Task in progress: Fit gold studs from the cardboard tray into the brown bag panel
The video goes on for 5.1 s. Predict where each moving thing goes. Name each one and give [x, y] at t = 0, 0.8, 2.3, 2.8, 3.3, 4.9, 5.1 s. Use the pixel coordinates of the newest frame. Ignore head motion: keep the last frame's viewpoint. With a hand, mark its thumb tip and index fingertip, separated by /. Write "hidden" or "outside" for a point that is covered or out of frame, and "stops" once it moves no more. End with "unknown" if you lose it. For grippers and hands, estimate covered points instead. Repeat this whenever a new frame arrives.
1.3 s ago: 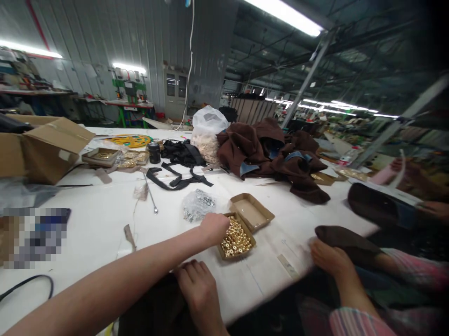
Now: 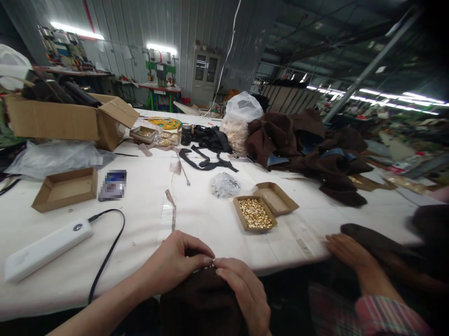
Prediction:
brown bag panel: [200, 303] [200, 305] [198, 278] [194, 279] [205, 284] [213, 285] [221, 284]
left hand: [211, 262]/[217, 265] [207, 265]/[213, 268] [191, 232]/[194, 235] unknown
right hand: [230, 289]/[220, 273] [228, 283]/[220, 272] [202, 233]/[198, 232] [210, 223]/[203, 213] [203, 223]/[180, 207] [218, 236]/[206, 221] [217, 227]/[208, 222]

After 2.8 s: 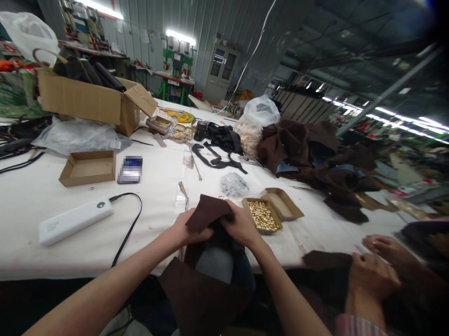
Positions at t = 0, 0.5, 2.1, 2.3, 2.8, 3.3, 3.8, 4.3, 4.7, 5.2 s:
brown bag panel: [207, 266] [216, 272] [221, 275] [229, 274] [229, 274] [222, 271] [230, 281] [258, 274] [258, 269] [244, 255]
right hand: [225, 218]/[219, 208] [218, 218]/[198, 200] [229, 231]/[218, 216] [229, 223]/[220, 217] [228, 223]/[221, 218] [229, 227]/[223, 223] [263, 268]/[251, 254] [274, 263]/[266, 249] [271, 253]/[263, 240] [265, 244]/[256, 237]

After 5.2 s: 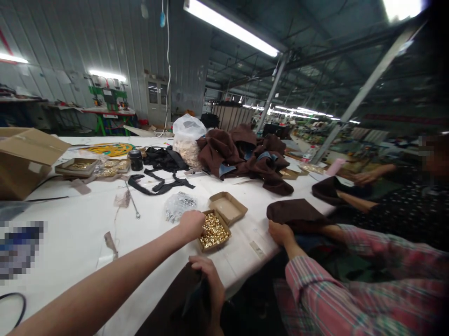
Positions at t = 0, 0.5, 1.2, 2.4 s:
brown bag panel: [179, 303] [179, 306] outside outside
gold stud: hidden hidden [162, 277] [142, 299]
left hand: [206, 230]/[201, 225] [207, 221]/[204, 223] [161, 276]/[169, 276] [136, 291]/[146, 319]
right hand: [201, 272]/[192, 268] [198, 279]/[192, 270] [183, 293]/[176, 285] [167, 305]/[159, 296]

